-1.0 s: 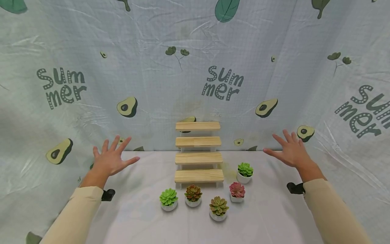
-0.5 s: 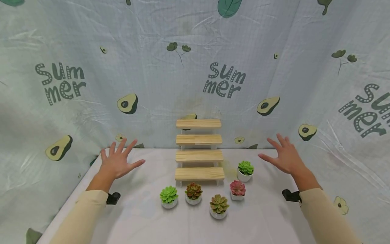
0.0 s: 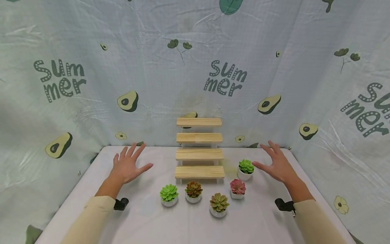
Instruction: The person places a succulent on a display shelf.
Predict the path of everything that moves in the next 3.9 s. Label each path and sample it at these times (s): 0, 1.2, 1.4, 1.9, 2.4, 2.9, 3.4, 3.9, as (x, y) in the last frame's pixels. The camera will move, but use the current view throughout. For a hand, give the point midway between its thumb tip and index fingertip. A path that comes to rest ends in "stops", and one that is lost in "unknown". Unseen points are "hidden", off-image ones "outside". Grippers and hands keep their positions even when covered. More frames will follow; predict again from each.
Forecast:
left hand: (146, 155) (167, 168) (170, 170) (174, 170) stops
right hand: (255, 155) (244, 164) stops

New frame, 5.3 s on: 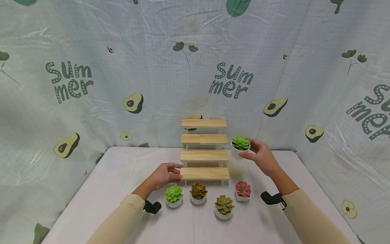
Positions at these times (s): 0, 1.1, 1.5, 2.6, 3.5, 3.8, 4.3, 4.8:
green succulent in tall round white pot: (240, 147) (216, 124) (207, 122) (194, 112) stops
right hand: (238, 145) (215, 123) (205, 120) (191, 111) (189, 114) (192, 113) (206, 118) (221, 134)

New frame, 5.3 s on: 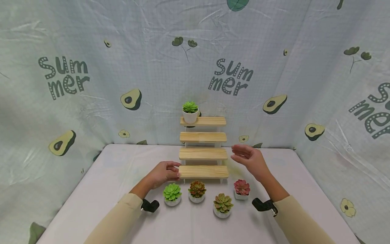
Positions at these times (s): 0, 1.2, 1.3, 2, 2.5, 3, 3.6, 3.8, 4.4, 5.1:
pink succulent in square white pot: (242, 189) (241, 188) (241, 189) (242, 189) (242, 188) (240, 185) (239, 174) (237, 168) (230, 152) (226, 137)
right hand: (229, 151) (240, 185) (240, 186) (240, 187) (239, 189) (238, 185) (236, 174) (234, 168) (228, 151) (224, 137)

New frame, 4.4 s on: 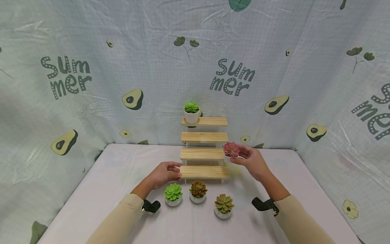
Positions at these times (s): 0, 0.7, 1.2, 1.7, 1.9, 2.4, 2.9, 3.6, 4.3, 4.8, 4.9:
pink succulent in square white pot: (231, 153) (227, 138) (225, 128) (221, 120) (221, 117) (219, 114) stops
right hand: (229, 152) (225, 138) (222, 128) (220, 120) (220, 117) (218, 114) (216, 114) (218, 114) (225, 129) (227, 156) (227, 162)

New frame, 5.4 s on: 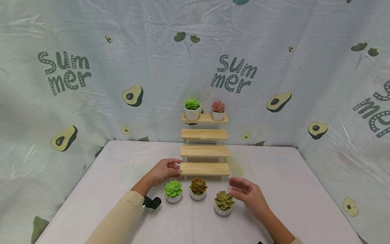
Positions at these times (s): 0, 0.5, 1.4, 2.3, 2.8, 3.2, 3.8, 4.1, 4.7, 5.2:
olive succulent in shallow round white pot: (224, 203) (224, 203) (224, 202) (222, 196) (223, 187) (222, 179) (218, 168) (213, 161) (204, 143) (198, 132)
right hand: (227, 185) (223, 198) (221, 202) (218, 197) (220, 187) (219, 179) (214, 169) (210, 162) (202, 146) (196, 134)

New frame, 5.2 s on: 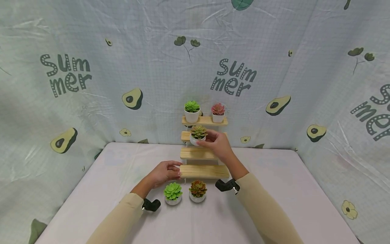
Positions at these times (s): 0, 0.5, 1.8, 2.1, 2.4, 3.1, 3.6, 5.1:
right hand: (196, 136) (192, 132) (192, 131) (193, 133) (196, 136) (200, 163) (200, 179) (195, 192)

